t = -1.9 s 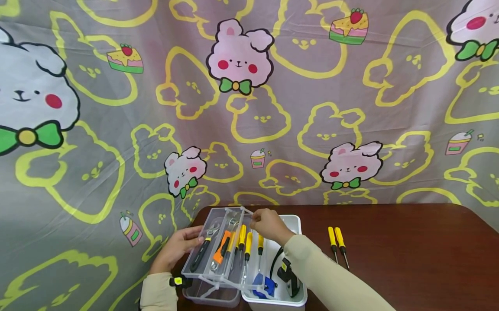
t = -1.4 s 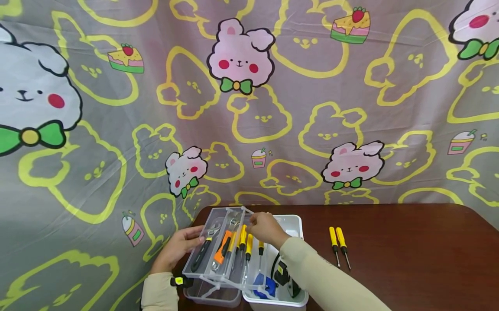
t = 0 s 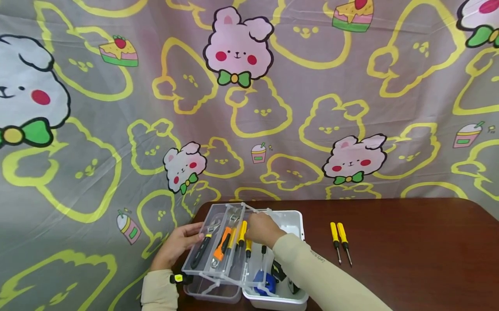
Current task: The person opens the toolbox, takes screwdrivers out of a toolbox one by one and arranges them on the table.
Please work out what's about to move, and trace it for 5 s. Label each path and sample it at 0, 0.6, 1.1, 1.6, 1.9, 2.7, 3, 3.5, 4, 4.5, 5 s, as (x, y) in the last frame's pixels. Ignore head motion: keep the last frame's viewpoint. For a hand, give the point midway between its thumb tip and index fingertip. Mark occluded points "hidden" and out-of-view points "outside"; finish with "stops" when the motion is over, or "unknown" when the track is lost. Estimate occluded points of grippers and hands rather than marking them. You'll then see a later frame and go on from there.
yellow-handled screwdriver: (248, 252) (253, 250) (254, 248) (254, 245) (251, 242) (252, 234) (256, 233) (267, 229) (284, 227) (296, 227) (311, 231)
right hand: (251, 236) (252, 236) (253, 232) (256, 228) (252, 226) (250, 212) (254, 210) (266, 207) (282, 206) (294, 206) (310, 209)

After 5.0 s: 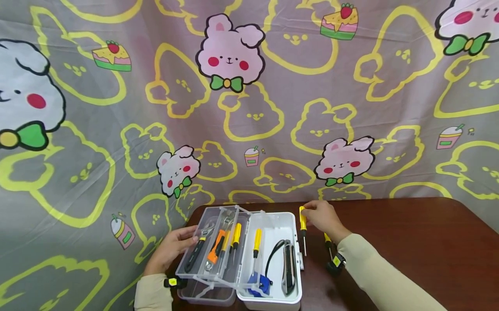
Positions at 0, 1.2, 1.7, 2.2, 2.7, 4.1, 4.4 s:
yellow-handled screwdriver: (303, 232) (337, 237) (342, 241) stops
right hand: (303, 210) (334, 218) (338, 222) (341, 227) (340, 228) (321, 216) (309, 212)

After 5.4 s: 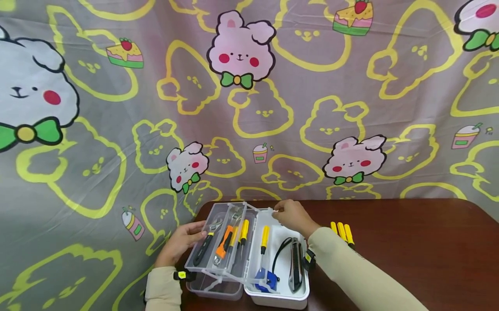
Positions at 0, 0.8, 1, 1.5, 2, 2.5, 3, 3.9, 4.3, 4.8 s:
yellow-handled screwdriver: (242, 240) (242, 240) (242, 240) (242, 240) (242, 240) (242, 240) (243, 240) (253, 236) (255, 233) (256, 228)
right hand: (272, 213) (253, 219) (252, 220) (247, 225) (247, 230) (251, 233) (245, 235) (252, 232) (251, 225) (253, 215)

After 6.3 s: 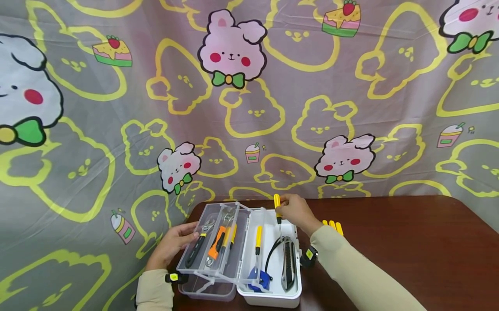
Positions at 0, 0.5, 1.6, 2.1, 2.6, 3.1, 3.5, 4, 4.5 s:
yellow-handled screwdriver: (279, 219) (289, 220) (320, 223) (330, 226) (338, 229) (345, 231) (347, 236) (348, 238) (348, 240)
right hand: (276, 206) (287, 206) (320, 210) (330, 214) (339, 216) (344, 219) (346, 224) (348, 228) (348, 230)

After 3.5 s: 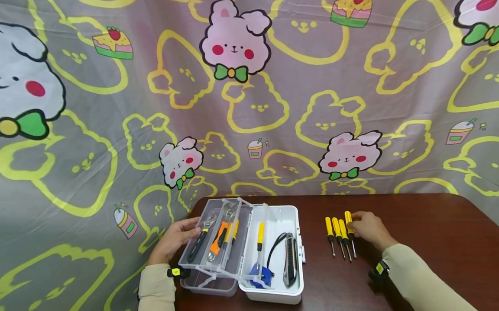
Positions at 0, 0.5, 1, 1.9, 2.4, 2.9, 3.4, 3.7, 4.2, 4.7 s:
right hand: (350, 222) (352, 226) (352, 228) (352, 224) (338, 216) (314, 209) (295, 203) (284, 201) (264, 203) (248, 210)

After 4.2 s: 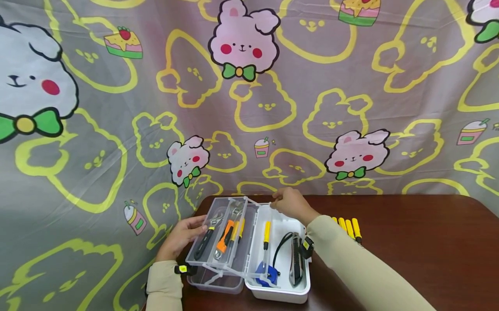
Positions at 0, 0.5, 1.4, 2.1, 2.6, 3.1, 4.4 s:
yellow-handled screwdriver: (239, 238) (239, 238) (239, 238) (239, 238) (244, 233) (248, 234) (256, 230)
right hand: (270, 202) (254, 209) (244, 219) (244, 231) (243, 232) (247, 230) (254, 218)

